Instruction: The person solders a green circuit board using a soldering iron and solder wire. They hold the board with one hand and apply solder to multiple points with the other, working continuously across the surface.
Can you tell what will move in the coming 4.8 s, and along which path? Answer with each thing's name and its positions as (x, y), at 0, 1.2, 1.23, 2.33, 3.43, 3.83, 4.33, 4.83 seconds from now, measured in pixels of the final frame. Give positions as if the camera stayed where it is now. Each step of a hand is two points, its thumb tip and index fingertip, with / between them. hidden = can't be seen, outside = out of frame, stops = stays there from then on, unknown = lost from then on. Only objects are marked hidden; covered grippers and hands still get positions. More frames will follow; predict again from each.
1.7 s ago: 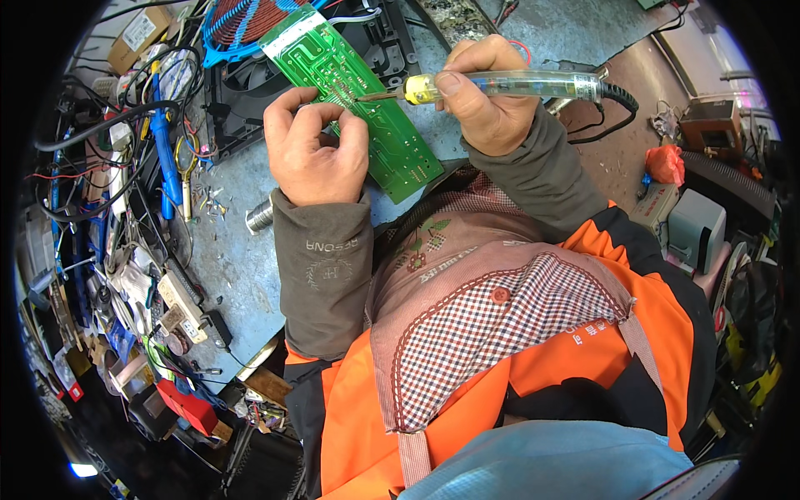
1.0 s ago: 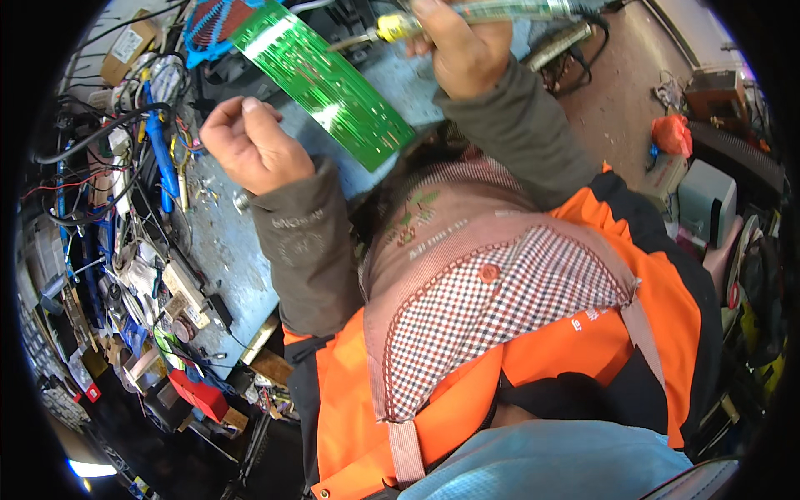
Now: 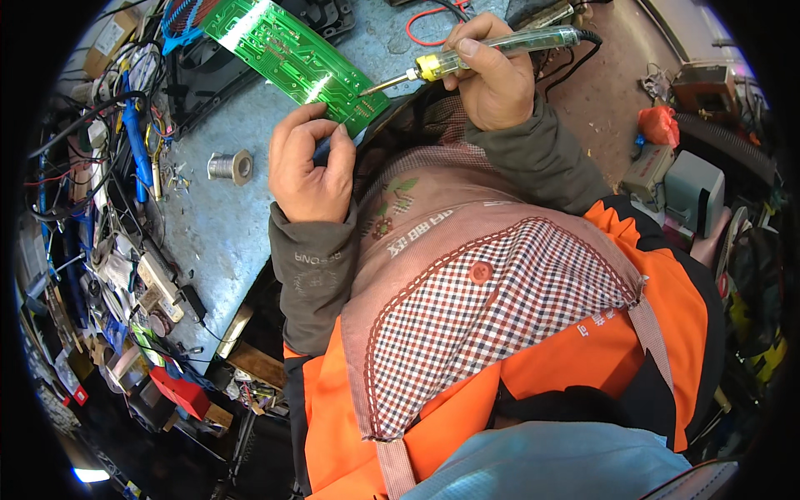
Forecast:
right hand: (468, 43)/(458, 40) (451, 57)/(451, 56) stops

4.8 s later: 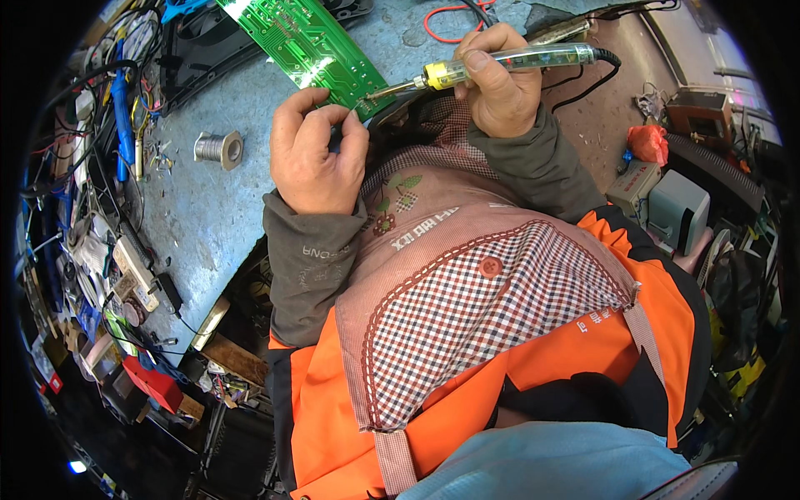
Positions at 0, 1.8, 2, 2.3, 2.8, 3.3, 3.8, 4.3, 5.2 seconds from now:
soldering iron with clear handle and yellow collar: (495, 64) (494, 64) (495, 65) (494, 65) (503, 52) (480, 59) (444, 139) (471, 100) outside
left hand: (350, 116)/(342, 110) (353, 116)/(346, 110) (353, 115)/(346, 109) (349, 116)/(341, 110) (316, 133)/(301, 126) (336, 144)/(305, 127) (390, 163)/(394, 138) (361, 154)/(343, 131) (331, 122)/(318, 120)
right hand: (470, 57)/(464, 57) (467, 59)/(467, 60) (467, 59)/(466, 60) (469, 58)/(468, 59) (497, 42)/(480, 46) (460, 62)/(440, 41) (423, 197)/(384, 117) (433, 119)/(420, 76) outside

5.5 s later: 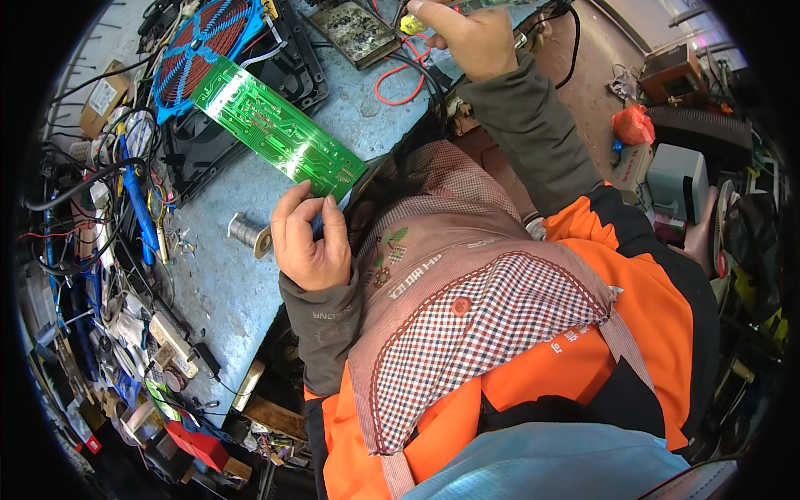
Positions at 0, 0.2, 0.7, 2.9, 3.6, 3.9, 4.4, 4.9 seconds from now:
soldering iron with clear handle and yellow collar: (472, 5) (427, 17) (543, 20) hidden (450, 114) stops
left hand: (328, 199)/(319, 200) (330, 198)/(322, 198) (330, 195)/(322, 196) (341, 188)/(332, 186) stops
right hand: (417, 6)/(421, 13) (422, 2)/(426, 12) outside unknown

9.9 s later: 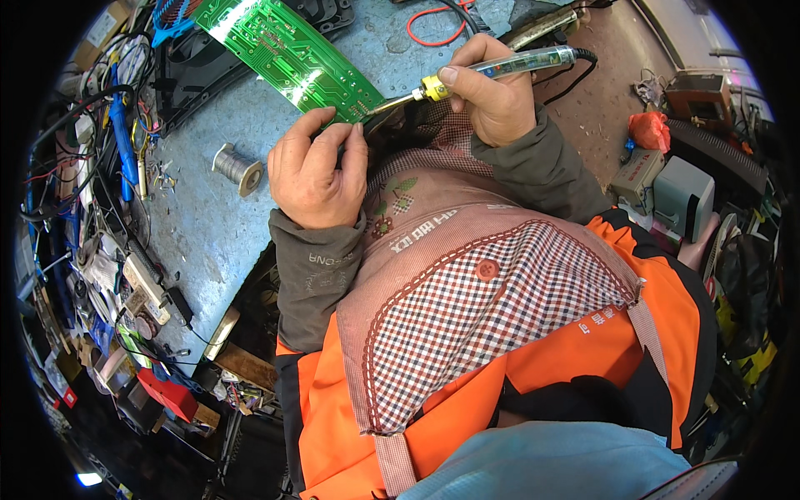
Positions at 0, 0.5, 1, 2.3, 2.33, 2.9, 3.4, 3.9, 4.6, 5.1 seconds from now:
soldering iron with clear handle and yellow collar: (488, 70) (498, 63) (603, 45) (486, 49) stops
thin strand of solder wire: (361, 120) (352, 123) hidden hidden hidden (355, 106) stops
left hand: (355, 133)/(348, 126) (349, 131)/(340, 129) (310, 132)/(301, 131) unknown
right hand: (440, 72)/(449, 74) (464, 57)/(467, 60) outside (443, 47)/(449, 53) stops

